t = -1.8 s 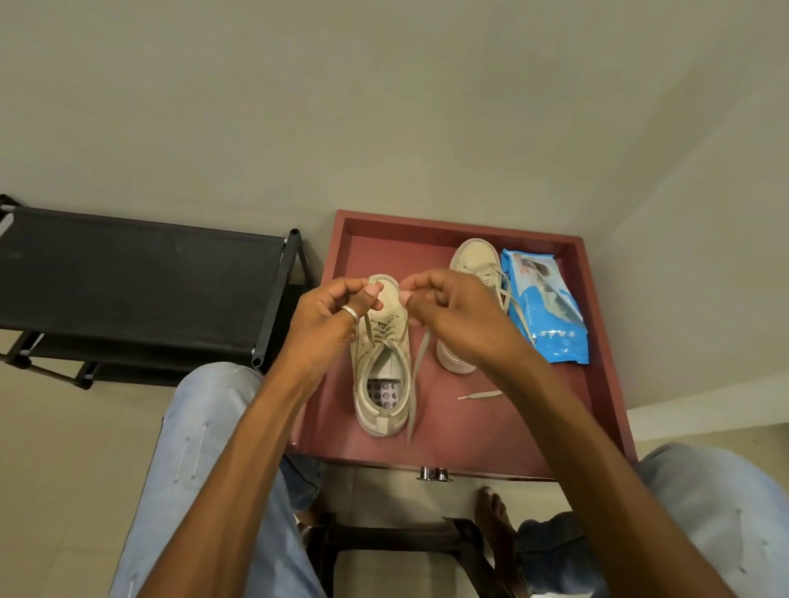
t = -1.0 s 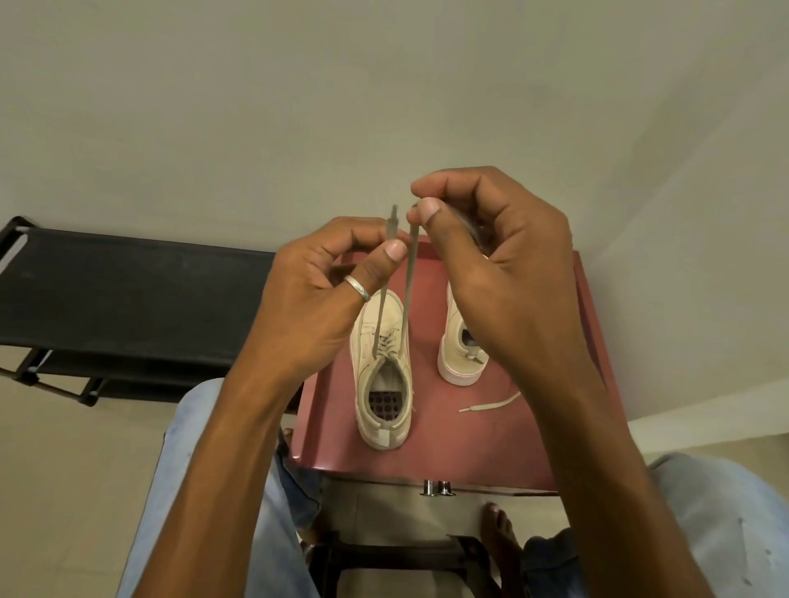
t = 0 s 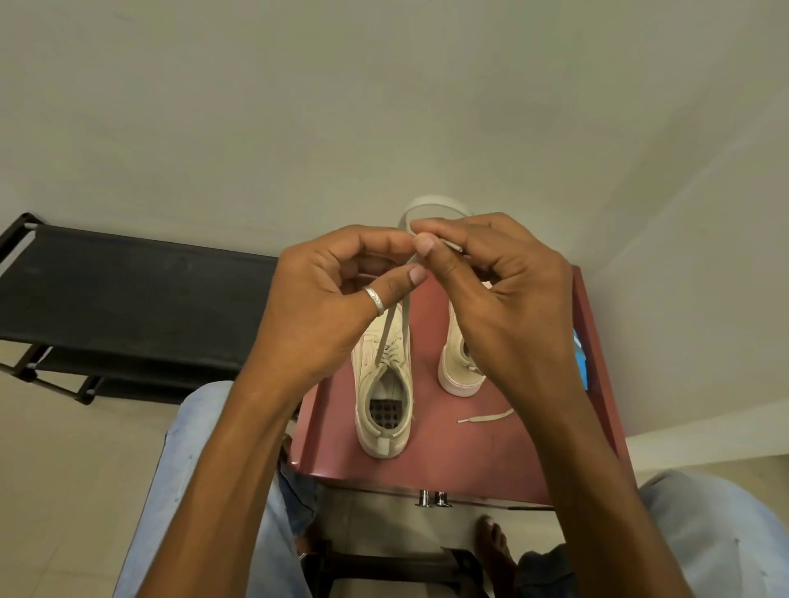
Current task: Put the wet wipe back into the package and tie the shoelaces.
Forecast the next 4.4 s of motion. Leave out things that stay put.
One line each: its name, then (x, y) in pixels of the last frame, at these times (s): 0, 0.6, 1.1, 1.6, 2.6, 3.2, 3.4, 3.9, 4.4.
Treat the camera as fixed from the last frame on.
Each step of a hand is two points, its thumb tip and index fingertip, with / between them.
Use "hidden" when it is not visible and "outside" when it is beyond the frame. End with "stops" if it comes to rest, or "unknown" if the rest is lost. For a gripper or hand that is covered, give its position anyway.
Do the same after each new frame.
flat cream shoelace: (401, 290) (418, 288) (424, 304) (394, 306) (386, 356) (387, 359) (388, 360) (390, 366) (391, 351)
left hand: (421, 275)/(417, 242) (415, 293)/(423, 259) (430, 305)/(432, 283) (400, 274)/(406, 266) (224, 323)/(220, 315) (357, 374)/(378, 345) (374, 361)/(378, 363) (371, 369)/(351, 392) (386, 337)/(398, 332)
right hand: (429, 237)/(423, 213) (440, 238)/(413, 244) (446, 248)/(421, 270) (404, 285)/(401, 256) (556, 313)/(547, 313) (400, 369)/(400, 348) (406, 361)/(406, 371) (421, 359)/(443, 382) (399, 342)/(388, 337)

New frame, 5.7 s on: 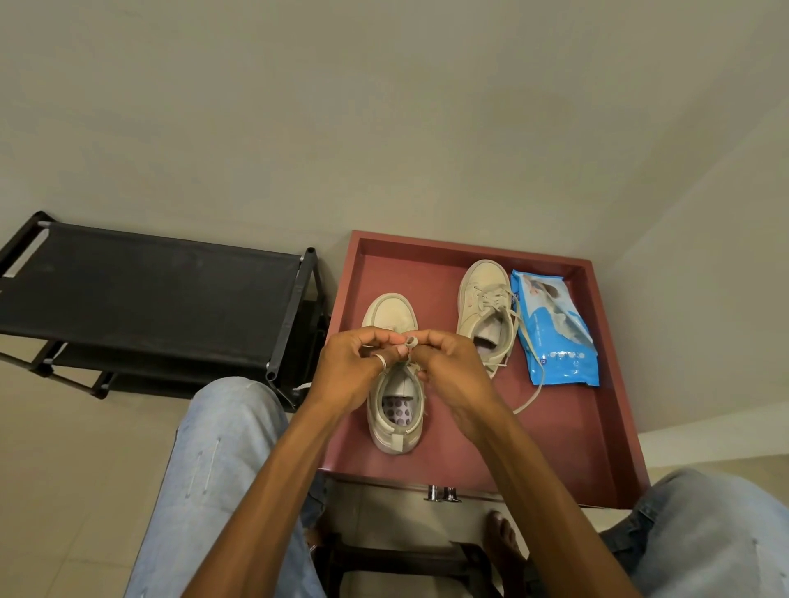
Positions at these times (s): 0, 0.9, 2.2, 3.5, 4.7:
left hand: (404, 352)/(405, 340) (406, 355)/(393, 345) (406, 356)/(410, 361) (391, 348)/(387, 345) (401, 350)/(394, 346)
right hand: (407, 344)/(395, 339) (413, 329)/(402, 335) (414, 347)/(407, 350) (405, 349)/(407, 366) (397, 360)/(398, 358)

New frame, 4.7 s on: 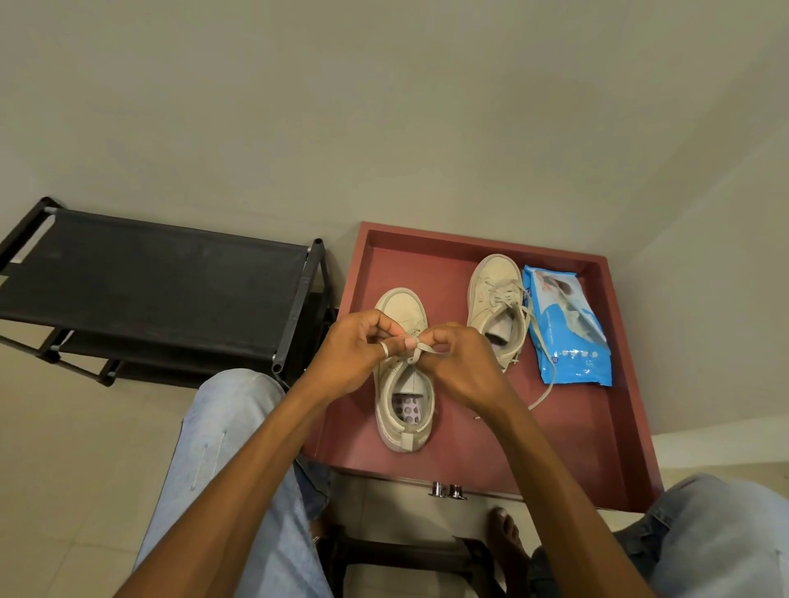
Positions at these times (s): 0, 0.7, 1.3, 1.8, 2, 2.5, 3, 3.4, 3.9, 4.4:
left hand: (411, 345)/(403, 341) (399, 337)/(389, 342) (379, 355)/(374, 354) (379, 342)/(380, 330) (381, 347)/(377, 329) (364, 355)/(364, 333) (367, 359)/(367, 358) (376, 351)/(381, 333) (373, 364)/(381, 339) (356, 351)/(360, 365)
right hand: (406, 355)/(408, 353) (432, 334)/(437, 348) (451, 344)/(459, 362) (451, 360)/(441, 353) (449, 354)/(446, 347) (473, 357)/(467, 341) (465, 358)/(448, 357) (438, 363)/(434, 352) (440, 352)/(434, 343) (459, 352)/(446, 345)

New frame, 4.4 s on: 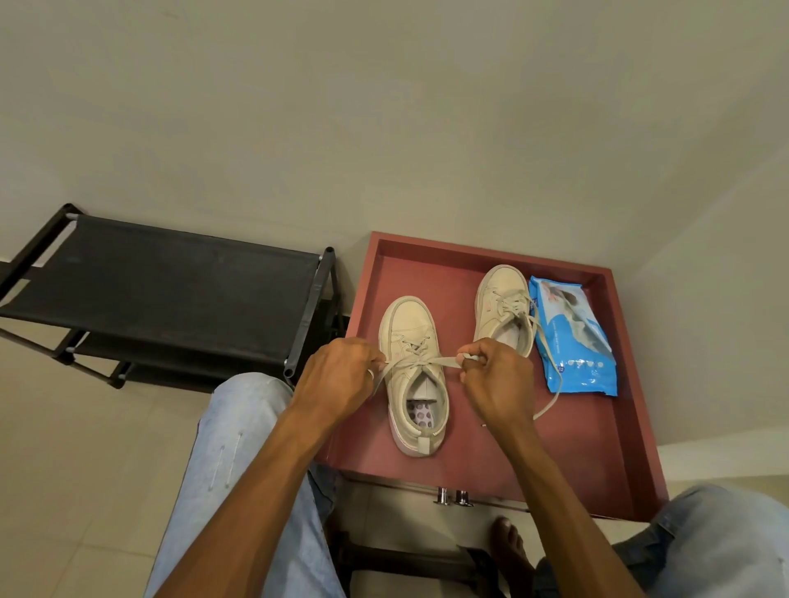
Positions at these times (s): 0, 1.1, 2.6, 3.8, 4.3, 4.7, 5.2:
cream sneaker: (414, 376) (410, 372) (423, 315) stops
cream sneaker: (504, 325) (504, 325) (507, 323) (488, 367) stops
flat cream shoelace: (415, 361) (416, 362) (438, 298) stops
flat cream shoelace: (521, 313) (521, 313) (521, 313) (490, 345) (491, 351) (507, 339) (507, 316)
left hand: (367, 357)/(371, 370) (406, 373)/(397, 381) (492, 343)/(485, 329) (459, 348)/(471, 324) (464, 351)/(455, 345) (467, 277)/(481, 287) (512, 281)/(532, 291)
right hand: (468, 359)/(456, 353) (436, 386)/(429, 385) (519, 334)/(534, 349) (520, 358)/(504, 334) (518, 350)/(541, 375) (567, 266)/(550, 292) (539, 260)/(518, 271)

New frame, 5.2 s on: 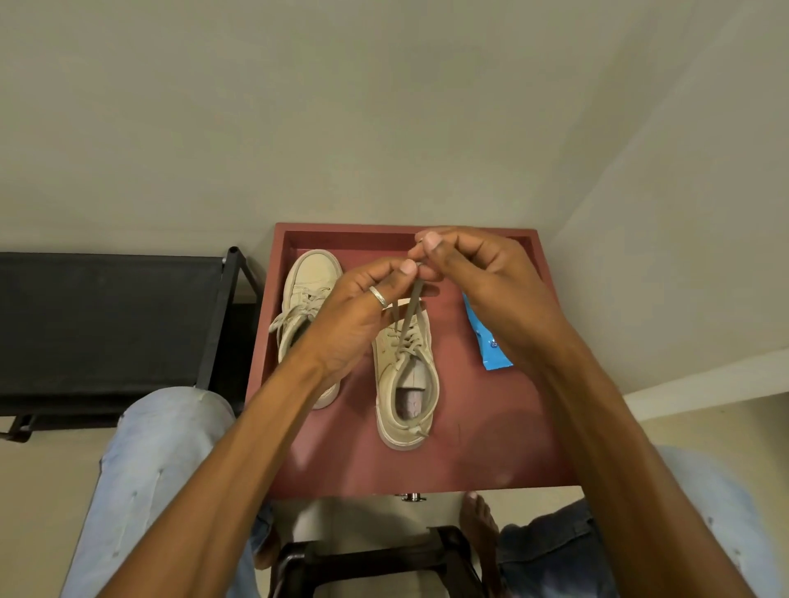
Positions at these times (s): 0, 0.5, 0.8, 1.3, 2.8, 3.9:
flat cream shoelace: (411, 308) (403, 287) (398, 291) (413, 329) (395, 327) (410, 317)
left hand: (411, 267)/(436, 275) (404, 231)/(423, 253) (400, 226)/(417, 245) (372, 317)/(359, 321) (402, 301)/(384, 327) (409, 324)/(405, 331)
right hand: (434, 240)/(414, 255) (444, 226)/(421, 227) (400, 284)/(395, 280) (450, 239)/(440, 265) (405, 334)/(379, 305) (429, 266)/(410, 282)

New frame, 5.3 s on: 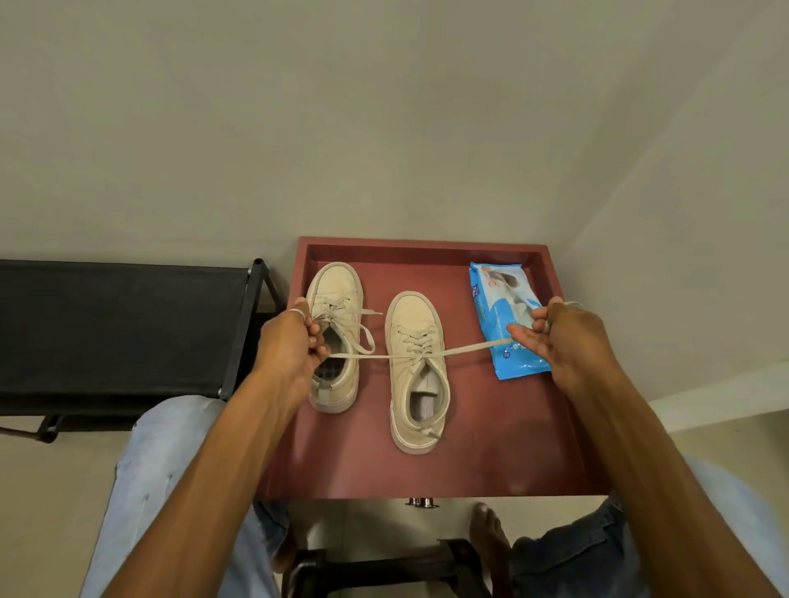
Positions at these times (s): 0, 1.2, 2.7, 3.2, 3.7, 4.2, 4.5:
flat cream shoelace: (418, 355) (424, 348) (422, 333) stops
left hand: (309, 308)/(314, 316) (390, 376)/(416, 339) (420, 315)/(423, 305) (419, 317)/(420, 304) (423, 323)/(424, 308) (428, 328)/(416, 300) (422, 334)/(419, 327)
right hand: (544, 311)/(530, 315) (448, 361)/(426, 342) (434, 319)/(427, 310) (434, 320)/(428, 308) (435, 320)/(436, 305) (430, 318)/(423, 322) (434, 316)/(425, 329)

